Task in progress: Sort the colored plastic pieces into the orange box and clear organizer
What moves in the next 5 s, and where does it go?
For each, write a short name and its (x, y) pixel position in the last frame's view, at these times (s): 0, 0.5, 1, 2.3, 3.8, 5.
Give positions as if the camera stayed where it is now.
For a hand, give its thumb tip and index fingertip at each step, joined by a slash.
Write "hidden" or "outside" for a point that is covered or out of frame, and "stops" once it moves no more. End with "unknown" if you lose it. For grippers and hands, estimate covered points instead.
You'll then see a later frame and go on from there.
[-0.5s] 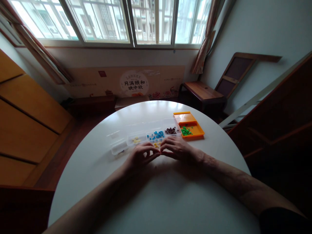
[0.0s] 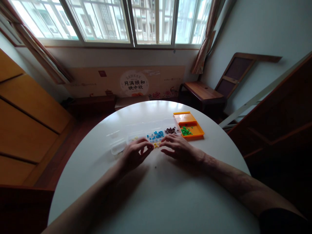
small pale yellow plastic piece: (154, 148) (138, 138) (138, 138) hidden hidden hidden
left hand: (152, 148)/(153, 150) (135, 138)/(136, 140) (137, 138)/(136, 141) (159, 152)/(160, 153) (147, 150)/(147, 152) (147, 147)/(150, 147)
right hand: (162, 152)/(159, 148) (163, 150)/(159, 151) (164, 151)/(162, 153) (162, 153)/(161, 151) (164, 151)/(163, 153) (162, 159)/(160, 158)

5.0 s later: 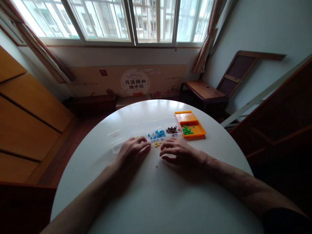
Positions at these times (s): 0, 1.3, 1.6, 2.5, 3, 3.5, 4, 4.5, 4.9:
tiny pale round plastic piece: (157, 166) (158, 156) (159, 150) (143, 139) (139, 136) hidden hidden hidden hidden
small pale yellow plastic piece: hidden hidden hidden hidden hidden (161, 145) (161, 150) (142, 138) (139, 137)
left hand: (149, 146)/(151, 147) (150, 147)/(151, 147) (158, 153)/(159, 153) (142, 139)/(143, 140) (137, 138)/(139, 138) (156, 151)/(157, 152) (160, 152)/(160, 153) (141, 138)/(141, 139) (138, 138)/(138, 139)
right hand: (163, 158)/(162, 158) (160, 158)/(159, 159) (161, 153)/(160, 153) (164, 146)/(158, 142) (165, 146)/(164, 147) (162, 147)/(162, 148) (162, 150)/(162, 150) (178, 143)/(175, 144) (177, 147)/(175, 147)

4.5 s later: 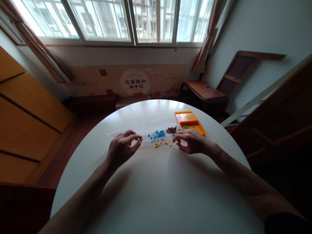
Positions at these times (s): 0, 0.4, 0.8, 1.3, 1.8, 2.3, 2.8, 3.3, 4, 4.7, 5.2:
small yellow plastic piece: hidden hidden hidden hidden hidden (163, 148) (162, 152) (158, 151) (123, 142) hidden hidden
left hand: (141, 139)/(141, 140) (138, 138)/(138, 139) (137, 138)/(138, 139) (140, 139)/(141, 140) (154, 152)/(157, 149) (160, 153)/(161, 153) (162, 153)/(161, 154) (158, 151)/(158, 153) (122, 143)/(122, 144) (125, 144)/(126, 144) (157, 152)/(158, 152)
right hand: (179, 144)/(175, 144) (178, 147)/(176, 147) (177, 147)/(176, 148) (177, 147)/(176, 148) (174, 147)/(174, 148) (165, 150)/(165, 151) (164, 154)/(164, 154) (166, 151)/(166, 150) (171, 146)/(172, 150) (170, 147)/(170, 149) (164, 151)/(164, 148)

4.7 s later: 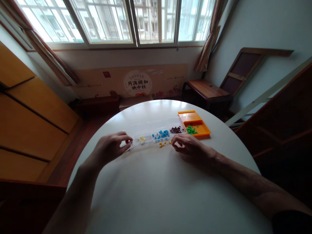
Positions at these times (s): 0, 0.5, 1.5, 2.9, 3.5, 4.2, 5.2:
small yellow plastic piece: hidden hidden hidden (168, 145) (167, 149) (165, 149) (132, 140)
left hand: (132, 142)/(133, 143) (163, 150)/(164, 151) (147, 144)/(148, 145) (160, 149)/(162, 150) (167, 151)/(166, 152) (165, 150)/(165, 151) (131, 141)/(131, 143)
right hand: (175, 146)/(175, 148) (170, 149)/(169, 147) (175, 147)/(174, 146) (171, 147)/(170, 148) (170, 150)/(168, 150) (169, 148)/(170, 146) (173, 142)/(173, 143)

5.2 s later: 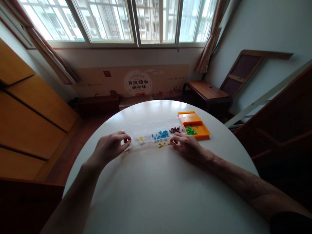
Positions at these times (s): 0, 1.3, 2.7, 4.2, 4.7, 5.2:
small yellow plastic piece: hidden hidden (170, 142) (166, 150) (137, 139) (127, 141)
left hand: (130, 141)/(129, 142) (162, 151)/(162, 151) (133, 140)/(132, 141) (165, 151)/(165, 154) (136, 140)/(137, 141) (126, 141)/(125, 143)
right hand: (172, 142)/(172, 143) (168, 149)/(167, 148) (171, 143)/(171, 144) (168, 151)/(167, 150) (170, 146)/(163, 141) (171, 145)/(171, 146)

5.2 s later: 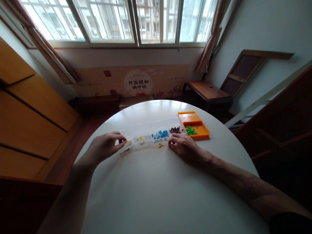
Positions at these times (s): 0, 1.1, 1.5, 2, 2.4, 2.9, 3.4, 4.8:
small yellow plastic piece: hidden (165, 148) (165, 150) (163, 151) (139, 138) (127, 141) hidden hidden
left hand: (126, 141)/(125, 143) (163, 150)/(163, 151) (163, 150)/(163, 152) (162, 150)/(162, 151) (137, 139)/(137, 140) (126, 141)/(126, 143) (135, 140)/(133, 143) (148, 143)/(148, 144)
right hand: (170, 144)/(170, 146) (167, 149)/(167, 149) (166, 151)/(166, 151) (166, 152)/(165, 150) (168, 149)/(160, 144) (167, 148)/(166, 150) (168, 146)/(168, 148) (167, 153)/(163, 148)

